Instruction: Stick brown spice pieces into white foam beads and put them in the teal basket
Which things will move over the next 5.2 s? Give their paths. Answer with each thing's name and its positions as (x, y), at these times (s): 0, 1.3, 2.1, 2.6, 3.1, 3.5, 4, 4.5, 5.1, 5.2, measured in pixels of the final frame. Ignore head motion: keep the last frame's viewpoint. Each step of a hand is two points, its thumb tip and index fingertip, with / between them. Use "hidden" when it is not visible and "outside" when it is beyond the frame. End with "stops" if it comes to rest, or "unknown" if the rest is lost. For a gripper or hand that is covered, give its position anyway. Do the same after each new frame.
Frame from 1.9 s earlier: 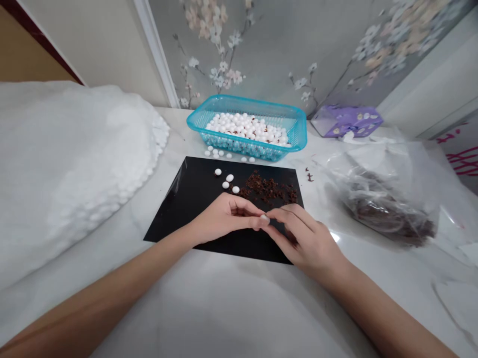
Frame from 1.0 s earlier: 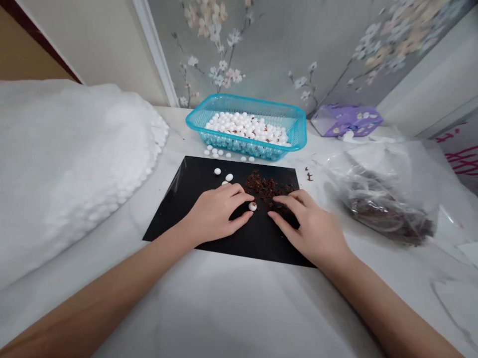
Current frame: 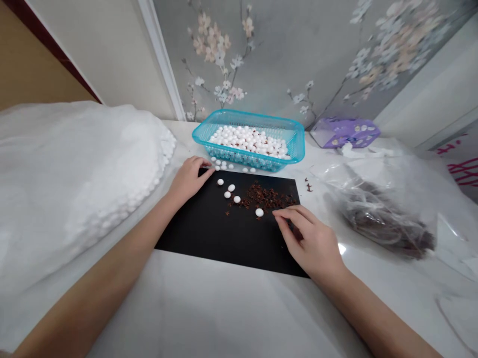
white foam bead: (209, 164) (264, 209) (265, 213) (266, 217) (265, 221) (266, 217) (268, 222) stops
left hand: (214, 169)/(212, 167) (267, 217)/(266, 209) (267, 220)/(268, 211) (267, 224)/(268, 216) (267, 230)/(266, 221) (268, 225)/(267, 218) (268, 226)/(267, 227) (271, 222)/(270, 226) (270, 226)/(269, 229) (269, 227)/(269, 230)
right hand: (282, 218)/(275, 216) (277, 215)/(277, 219) (274, 219)/(274, 223) (272, 221)/(276, 222) (271, 224)/(277, 226) (276, 222)/(279, 218) (274, 230)/(277, 235) (278, 226)/(280, 220) (275, 233)/(275, 232) (275, 231)/(275, 232)

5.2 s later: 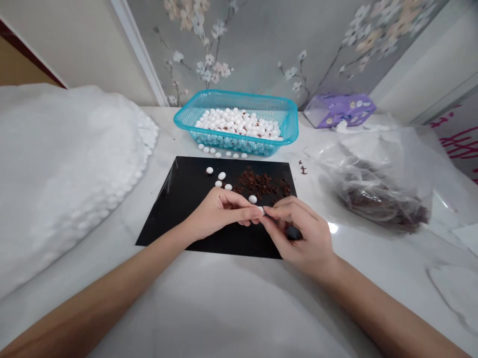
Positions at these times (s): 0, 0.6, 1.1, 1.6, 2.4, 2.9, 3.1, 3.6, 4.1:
white foam bead: (261, 210) (260, 207) (258, 205) (257, 201) (257, 209) (250, 195) (242, 198) stops
left hand: (261, 215)/(262, 218) (262, 210)/(262, 215) (259, 207)/(259, 212) (258, 209)/(259, 199) (258, 219)/(257, 209) (251, 201)/(252, 194) (241, 203)/(245, 195) (203, 154)/(204, 144) (205, 158)/(205, 148)
right hand: (268, 219)/(267, 221) (268, 215)/(268, 211) (269, 220)/(265, 211) (274, 215)/(270, 211) (269, 216)/(268, 219) (279, 200)/(281, 201) (276, 203)/(277, 201) (280, 200)/(282, 202) (280, 201)/(280, 205)

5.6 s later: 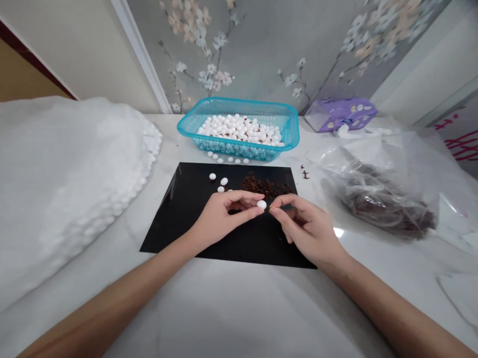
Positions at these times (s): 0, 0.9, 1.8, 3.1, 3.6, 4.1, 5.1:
white foam bead: (261, 204) (262, 210) (261, 213) (219, 180) stops
white foam bead: hidden hidden hidden hidden hidden (212, 170) (259, 204)
left hand: (264, 212)/(266, 199) (264, 217)/(266, 207) (262, 221)/(264, 213) (217, 170)/(218, 165) (220, 170)/(226, 165) (213, 170)/(215, 166) (260, 210)/(262, 199)

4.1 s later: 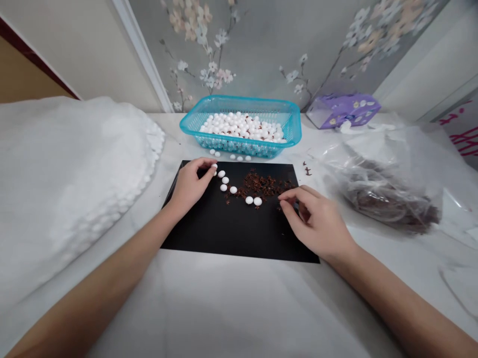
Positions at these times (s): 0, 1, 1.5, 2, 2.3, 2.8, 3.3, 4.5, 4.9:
white foam bead: (214, 167) (262, 200) (263, 205) (263, 206) (262, 208) (261, 208) (261, 204) (263, 209) (263, 209)
brown spice piece: (279, 200) (273, 201) (270, 205) (268, 206) (267, 207) (265, 207) hidden hidden hidden
left hand: (215, 167)/(218, 163) (262, 205)/(264, 195) (265, 210)/(263, 203) (265, 212)/(264, 205) (265, 215)/(263, 207) (263, 215)/(262, 207) (260, 203)/(262, 205) (210, 161)/(209, 147) (211, 160)/(216, 157)
right hand: (285, 204)/(281, 203) (279, 201)/(276, 204) (274, 204)/(274, 211) (271, 205)/(273, 212) (269, 206)/(272, 212) (267, 208)/(270, 210) (272, 206)/(275, 204) (283, 211)/(282, 203) (286, 207)/(280, 208)

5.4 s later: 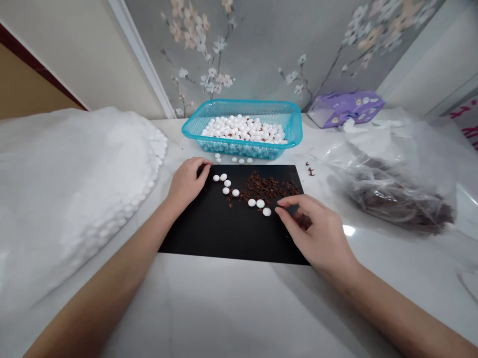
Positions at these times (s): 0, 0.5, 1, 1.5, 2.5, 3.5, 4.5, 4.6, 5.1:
white foam bead: hidden hidden (207, 162) (257, 193) (269, 211) (267, 213) (263, 204) (263, 203) (253, 189)
left hand: (209, 166)/(213, 164) (213, 163)/(216, 153) (209, 165)/(210, 156) (260, 201)/(255, 190) (272, 217)/(271, 211) (269, 218)/(267, 194) (266, 209)/(252, 196) (265, 207)/(252, 196) (256, 191)/(257, 187)
right hand: (283, 210)/(281, 209) (286, 215)/(278, 209) (284, 212)/(279, 213) (285, 208)/(283, 210) (278, 218)/(276, 209) (275, 219)/(272, 216) (279, 214)/(277, 200) (282, 212)/(279, 198) (285, 209)/(283, 206)

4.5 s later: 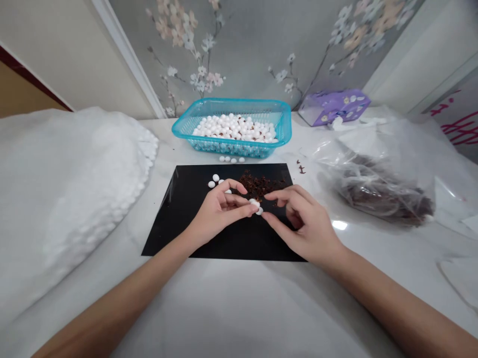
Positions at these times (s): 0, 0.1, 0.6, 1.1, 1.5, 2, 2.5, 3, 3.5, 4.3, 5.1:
white foam bead: (254, 204) (254, 203) (244, 189) (217, 172) hidden hidden hidden hidden hidden hidden hidden
white foam bead: hidden hidden hidden hidden hidden hidden (208, 151) (250, 150) (252, 178) (262, 180) (276, 187)
left hand: (256, 209)/(243, 196) (255, 207)/(243, 196) (247, 192)/(248, 188) (219, 172)/(222, 170) (216, 156)/(217, 155) (217, 158)/(221, 158) (210, 151)/(214, 150) (248, 155)/(246, 154) (253, 176)/(250, 176) (264, 182)/(264, 177) (275, 186)/(278, 182)
right hand: (270, 214)/(268, 200) (273, 211)/(269, 197) (276, 208)/(274, 205) (279, 205)/(273, 208) (274, 200)/(268, 200) (271, 201)/(262, 199) (273, 202)/(262, 202) (273, 198)/(269, 196) (281, 189)/(278, 190) (275, 195)/(271, 198) (283, 202)/(293, 208)

